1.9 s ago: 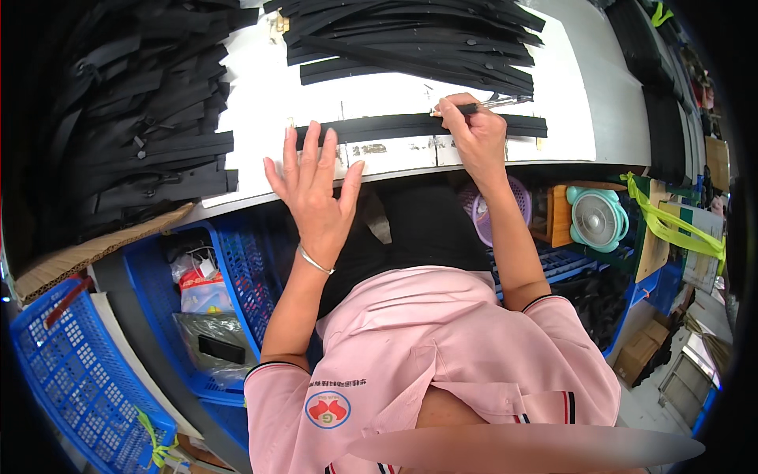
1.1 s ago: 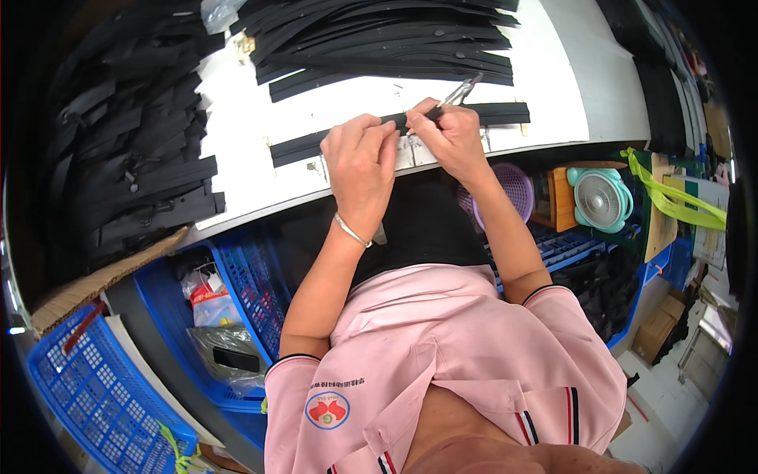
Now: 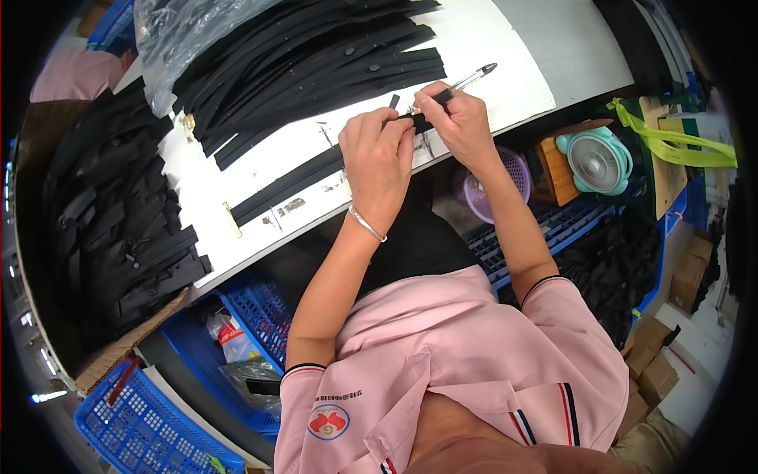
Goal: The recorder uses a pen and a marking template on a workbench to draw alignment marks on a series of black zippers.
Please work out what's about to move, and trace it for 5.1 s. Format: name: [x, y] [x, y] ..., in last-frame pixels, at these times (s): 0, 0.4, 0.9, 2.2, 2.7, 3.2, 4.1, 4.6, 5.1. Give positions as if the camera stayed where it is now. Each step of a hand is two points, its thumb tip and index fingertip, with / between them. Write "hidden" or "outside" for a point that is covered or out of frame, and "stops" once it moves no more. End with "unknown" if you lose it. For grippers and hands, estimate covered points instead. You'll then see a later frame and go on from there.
black-grip marking pen: [451, 91] [459, 91] [464, 98] [445, 113] [421, 186] [482, 152] [305, 153] [303, 155] [317, 172]
black zipper: [347, 155] [346, 156] [337, 158] [314, 108] stops
black zipper: hidden hidden hidden hidden [295, 180] [342, 149] [322, 162] [322, 162] [330, 159]
left hand: [408, 131]/[407, 123] [408, 133]/[407, 124] [409, 132]/[407, 95] [257, 194]/[255, 175] [365, 178]/[339, 140] [313, 217]/[258, 193] stops
right hand: [422, 97]/[419, 103] [421, 99]/[422, 106] [432, 105]/[431, 117] [409, 98]/[403, 83] [396, 167]/[391, 136] [464, 124]/[460, 104] [273, 177]/[279, 173] [277, 179]/[285, 178] [278, 183]/[276, 178]

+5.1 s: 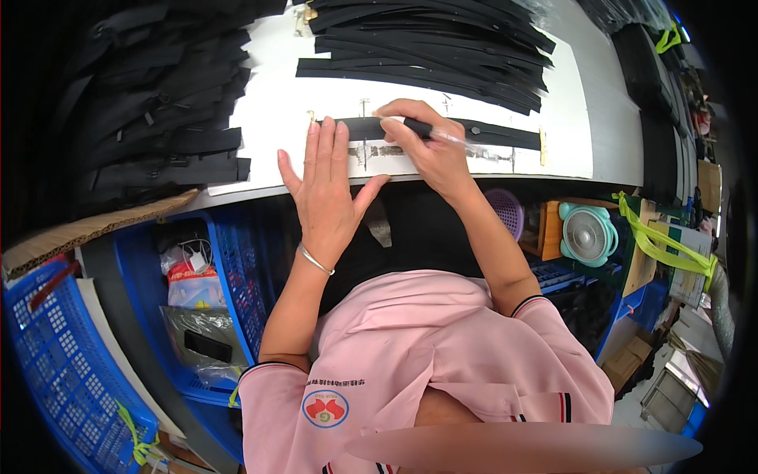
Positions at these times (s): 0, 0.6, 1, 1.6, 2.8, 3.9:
black-grip marking pen: [431, 133] [462, 154] [460, 162] [507, 131] [483, 131] [538, 136]
left hand: [381, 177]/[340, 128] [379, 178]/[337, 127] [422, 143]/[425, 115] [433, 136]/[435, 129] [435, 137]/[439, 130] [488, 142]/[493, 134]
right hand: [386, 122]/[383, 117] [438, 129]/[431, 120] [435, 135]/[433, 123] [465, 116]/[465, 114] [451, 132]/[451, 133] [513, 125]/[509, 132]

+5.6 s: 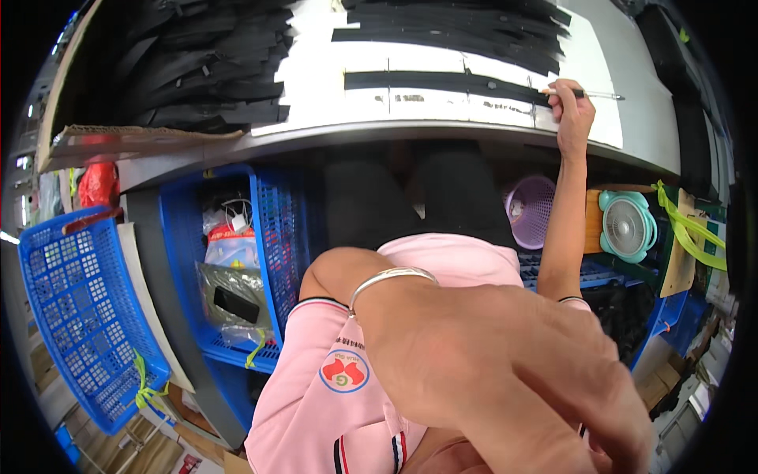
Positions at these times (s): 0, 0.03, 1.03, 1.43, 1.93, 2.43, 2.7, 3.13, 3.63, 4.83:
black-grip marking pen: [584, 94] [582, 95] [532, 76] [531, 104] [566, 147] [567, 138] [487, 84] [438, 74] [440, 75] [510, 82]
black zipper: [454, 82] [454, 82] [451, 47] [453, 56] stops
black zipper: hidden hidden hidden [377, 99] [452, 92] [456, 93] stops
left hand: [605, 408]/[636, 395] [596, 410]/[630, 399] [272, 82]/[274, 76] [472, 89]/[477, 73] [438, 103]/[444, 86] [397, 120]/[376, 85] [400, 118]/[378, 86] [403, 116]/[381, 84] [404, 115]/[381, 84] [426, 113]/[408, 76]
right hand: [560, 83]/[552, 83] [558, 83]/[549, 83] [509, 63]/[522, 51] [515, 83]/[521, 73] [555, 126]/[558, 115] [554, 111]/[553, 97] [445, 72]/[440, 57] [403, 73]/[407, 73] [403, 81]/[407, 85] [471, 73]/[478, 81]

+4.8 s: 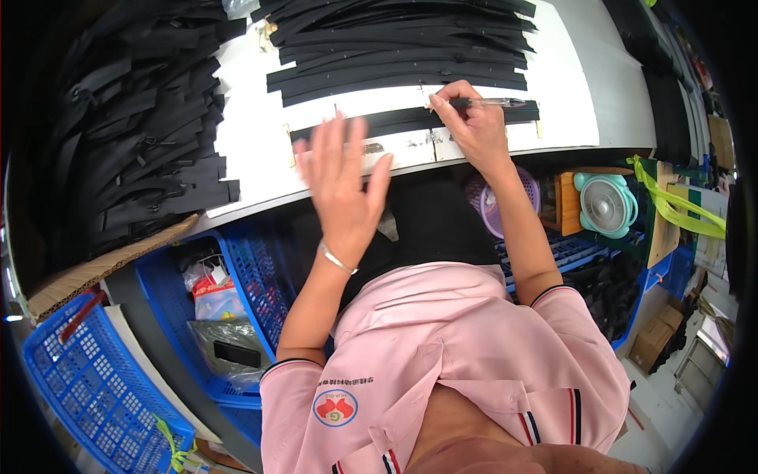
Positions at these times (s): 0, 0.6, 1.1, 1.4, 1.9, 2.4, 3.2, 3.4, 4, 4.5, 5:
black-grip marking pen: [476, 103] [470, 108] [550, 104] [543, 106] [532, 108] [529, 109] [462, 79] [442, 36] hidden hidden hidden
black zipper: [415, 118] [416, 119] [420, 118] [424, 117] [421, 119] [417, 119] [405, 83] hidden hidden hidden hidden
bunch of black zippers: [397, 38] [397, 38] [397, 38] [397, 38] [397, 38] [397, 38] [409, 24] outside outside outside outside
clear plastic bag: [239, 7] [239, 7] [239, 7] [239, 7] [239, 7] [239, 7] [239, 7] outside outside outside outside
left hand: [386, 158]/[360, 122] [416, 129]/[414, 125] [412, 129]/[410, 123] [431, 126]/[431, 117] [482, 121]/[484, 113] [480, 121]/[482, 111] outside outside outside outside outside
right hand: [431, 99]/[439, 106] [431, 113]/[438, 117] [512, 89]/[509, 99] [510, 96]/[508, 104] [501, 99]/[503, 106] [499, 107]/[500, 113] [438, 95]/[442, 52] [419, 52]/[420, 8] outside outside outside

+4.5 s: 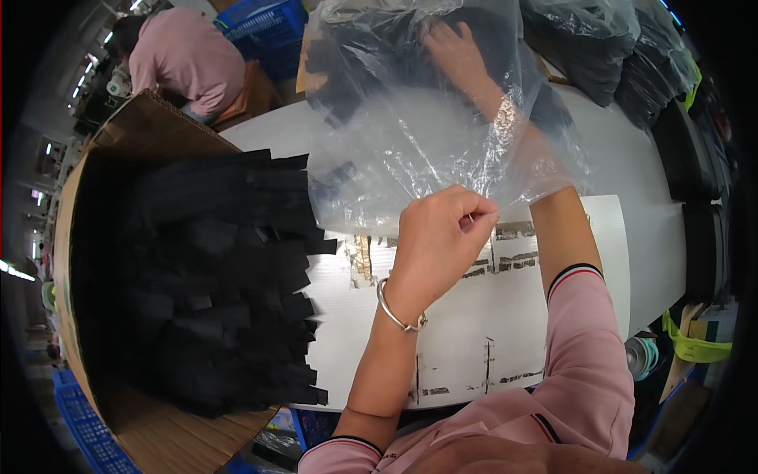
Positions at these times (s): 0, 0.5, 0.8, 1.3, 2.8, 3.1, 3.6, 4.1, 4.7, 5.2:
black-grip marking pen: hidden hidden hidden hidden [537, 285] [537, 325] [532, 328] [530, 327] [527, 334] [525, 376]
black zipper: hidden hidden hidden hidden hidden hidden hidden hidden [296, 372] [397, 377]
bunch of black zippers: [420, 53] [420, 54] [412, 46] [387, 58] [423, 79] [423, 79] hidden hidden hidden hidden
clear plastic bag: [432, 107] [416, 104] [420, 106] [399, 112] [439, 98] [431, 111] [469, 168] hidden hidden hidden
left hand: [490, 218]/[488, 210] [484, 221]/[481, 216] [484, 237]/[483, 235] [478, 232]/[476, 229] [463, 175]/[454, 168] [454, 165]/[450, 152] [380, 385]/[379, 381] [295, 381]/[291, 372] [324, 357]/[325, 350] [482, 347]/[487, 336]
right hand: [432, 52]/[422, 30] [452, 96]/[450, 66] [452, 56]/[443, 46] [429, 71]/[412, 34] [524, 293]/[529, 252] [521, 324]/[531, 300] [525, 317]/[532, 297] [524, 317]/[531, 301] [519, 321]/[529, 306] [518, 353]/[526, 348]

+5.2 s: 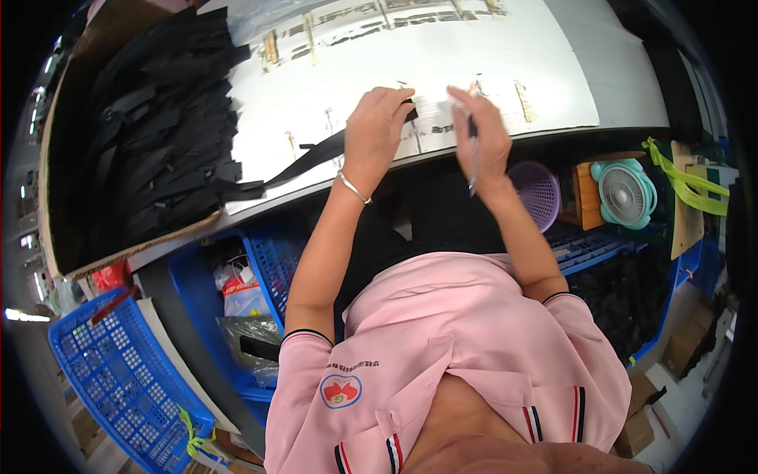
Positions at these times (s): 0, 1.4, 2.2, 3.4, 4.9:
black-grip marking pen: [473, 136] [525, 148] [389, 110] [390, 115] [451, 105]
black zipper: [322, 152] [409, 117] stops
left hand: [408, 106]/[409, 92] [370, 165]/[344, 132] [361, 168]/[328, 138] [360, 170]/[328, 139] [406, 129]/[404, 120]
right hand: [454, 110]/[453, 91] [512, 128]/[516, 106] [351, 120]/[355, 120] [358, 137]/[360, 139] [422, 110]/[429, 118]

